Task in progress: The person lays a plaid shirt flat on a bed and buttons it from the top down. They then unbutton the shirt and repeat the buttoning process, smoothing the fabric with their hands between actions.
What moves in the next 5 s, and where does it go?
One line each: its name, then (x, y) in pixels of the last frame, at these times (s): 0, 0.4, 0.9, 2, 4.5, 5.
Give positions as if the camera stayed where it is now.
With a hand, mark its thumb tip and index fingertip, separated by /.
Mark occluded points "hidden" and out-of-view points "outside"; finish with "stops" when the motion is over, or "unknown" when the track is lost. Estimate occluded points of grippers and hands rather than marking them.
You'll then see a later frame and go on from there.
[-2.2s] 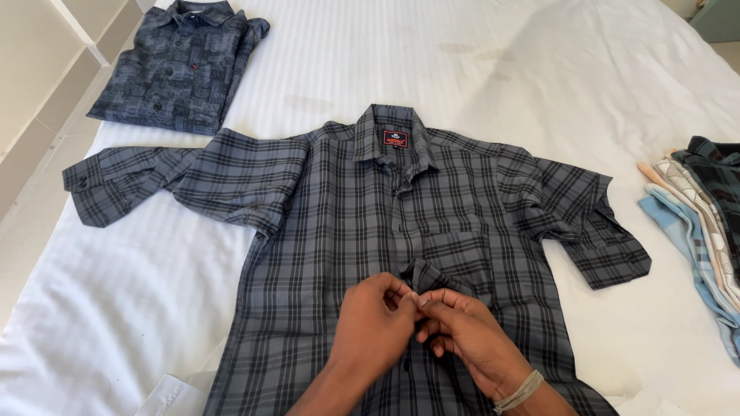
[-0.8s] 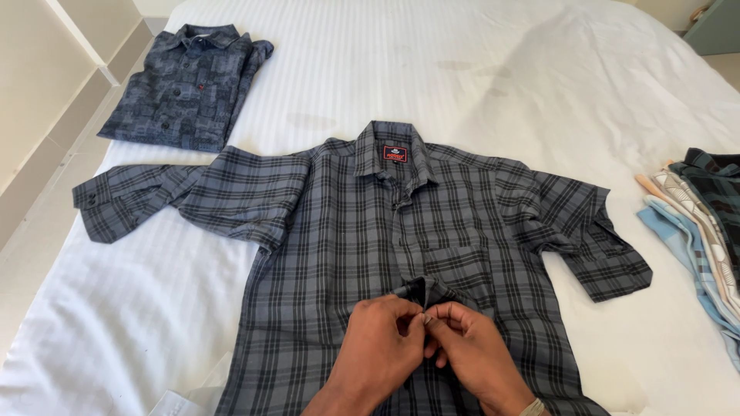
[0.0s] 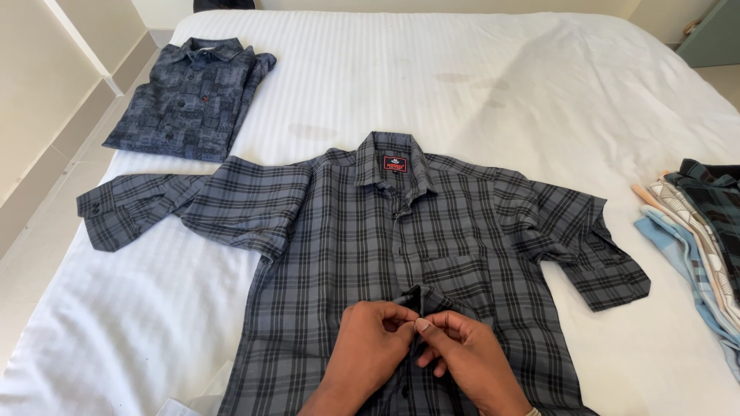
grey plaid shirt: (402, 289) (400, 290) (403, 282) (408, 240) (400, 252) (406, 242)
left hand: (411, 321)/(412, 320) (401, 313)/(406, 318) (293, 169)/(277, 171) (405, 388)/(401, 372) (383, 354)/(387, 348) (414, 322)/(401, 312)
right hand: (423, 322)/(414, 333) (433, 320)/(420, 331) (503, 200)/(531, 169) (477, 382)/(471, 335) (649, 378)/(643, 366) (441, 328)/(426, 319)

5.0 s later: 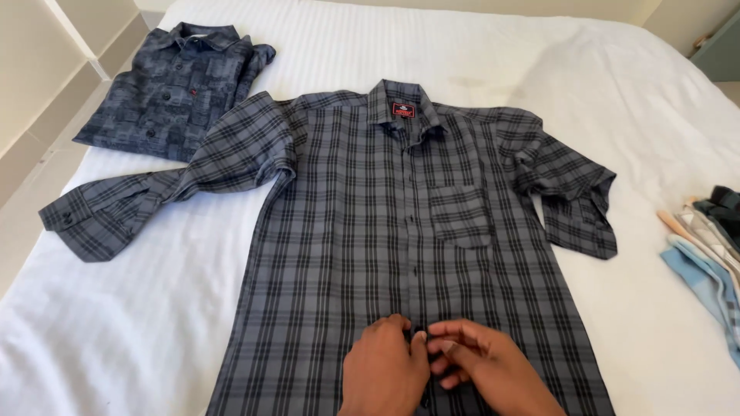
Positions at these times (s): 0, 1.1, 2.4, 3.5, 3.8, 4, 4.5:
left hand: (418, 337)/(403, 326) (421, 328)/(414, 339) (420, 332)/(415, 340) (418, 328)/(415, 332) (424, 330)/(427, 330) (423, 329)/(429, 333) (422, 325)/(421, 314)
right hand: (445, 344)/(429, 334) (433, 331)/(424, 342) (435, 334)/(427, 349) (434, 333)/(428, 346) (434, 329)/(426, 341) (437, 326)/(426, 339) (433, 323)/(421, 330)

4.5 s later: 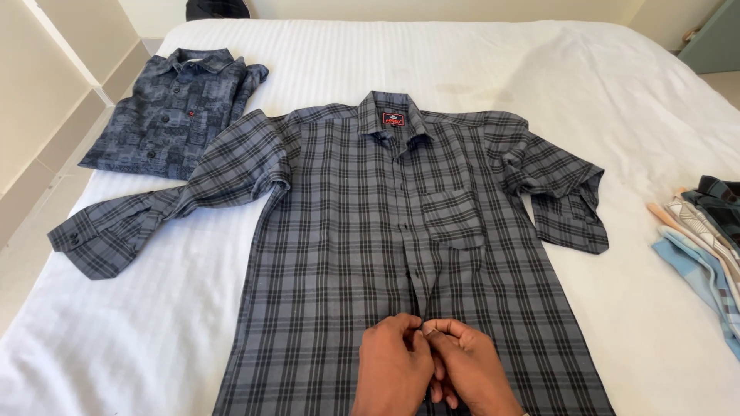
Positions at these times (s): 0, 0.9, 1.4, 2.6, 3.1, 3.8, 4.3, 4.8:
left hand: (418, 332)/(417, 321) (422, 335)/(423, 319) (377, 385)/(380, 373) (414, 360)/(411, 347) (416, 360)/(412, 354) (416, 363)/(416, 357) (411, 361)/(413, 346) (417, 368)/(413, 358)
right hand: (430, 329)/(418, 337) (434, 325)/(420, 337) (471, 361)/(464, 366) (435, 358)/(426, 359) (433, 359)/(427, 375) stops

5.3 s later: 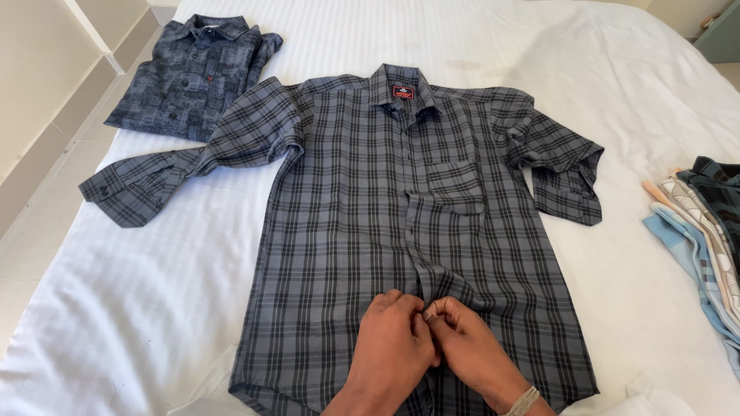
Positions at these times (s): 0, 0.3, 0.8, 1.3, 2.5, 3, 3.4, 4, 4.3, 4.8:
grey plaid shirt: (408, 224) (408, 224) (409, 226) (415, 228) (415, 228) (434, 306) (435, 302) (421, 280) (422, 297) (421, 284)
left hand: (417, 314)/(418, 307) (410, 314)/(418, 308) (419, 312)/(422, 310) (315, 290)/(294, 262) (276, 270)/(269, 244) (285, 227)/(288, 206) (218, 181)/(201, 169) (291, 154)/(285, 117) (382, 249)/(381, 236) (417, 212)/(409, 214)
right hand: (430, 312)/(422, 325) (431, 312)/(428, 328) (429, 307)/(426, 324) (526, 304)/(517, 312) unknown

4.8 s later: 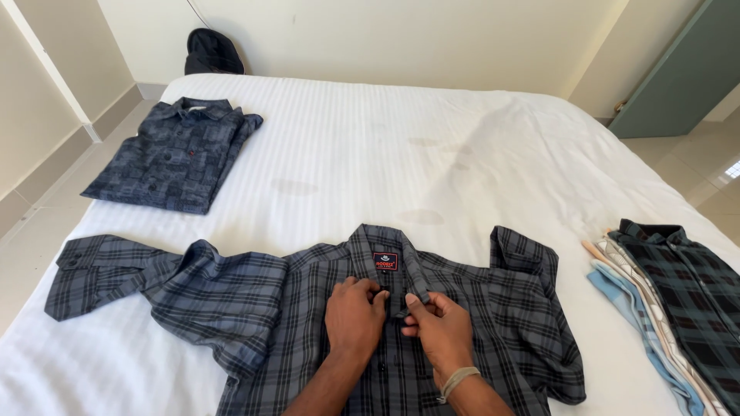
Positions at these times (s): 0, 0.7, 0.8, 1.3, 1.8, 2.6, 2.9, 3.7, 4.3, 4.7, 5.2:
grey plaid shirt: (391, 370) (389, 383) (392, 373) (387, 364) (387, 371) (383, 380) stops
left hand: (385, 294)/(378, 295) (374, 323)/(372, 330) (381, 319)/(378, 326) (378, 313)/(378, 321) (375, 311)/(375, 319) (379, 322)/(379, 335) (377, 321)/(377, 333) (376, 335)/(374, 344) (374, 334)/(375, 334) (381, 332)/(376, 336) (377, 322)/(372, 320)
right hand: (409, 297)/(407, 304) (413, 330)/(413, 334) (401, 336)/(404, 340) (405, 322)/(399, 333) (394, 324)/(399, 328) (395, 326)/(386, 337) (394, 326)/(385, 332) (394, 337)/(384, 337) (391, 331)/(384, 330) (390, 326)/(375, 338) (390, 322)/(381, 329)

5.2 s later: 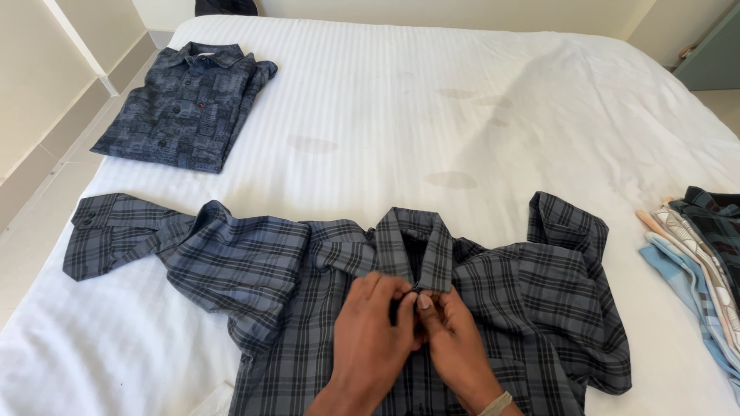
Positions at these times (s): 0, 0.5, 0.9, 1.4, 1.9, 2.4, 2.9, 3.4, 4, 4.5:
grey plaid shirt: (416, 367) (414, 371) (418, 363) (416, 366) (413, 354) (414, 344) (414, 353) (413, 354) (413, 361) (413, 363)
left hand: (408, 297)/(402, 294) (400, 306)/(405, 286) (380, 307)/(390, 250) (398, 331)/(402, 310) (406, 308)/(405, 298) (409, 295)/(406, 305) (410, 295)/(411, 306) (411, 296)/(410, 307) (418, 299)/(417, 308) (406, 297)/(406, 313)
right hand: (421, 295)/(410, 301) (424, 301)/(430, 284) (434, 299)/(442, 259) (417, 323)/(432, 299) (425, 309)/(430, 293) (423, 310)/(424, 310) (424, 305)/(419, 302) (426, 300)/(415, 309) stops

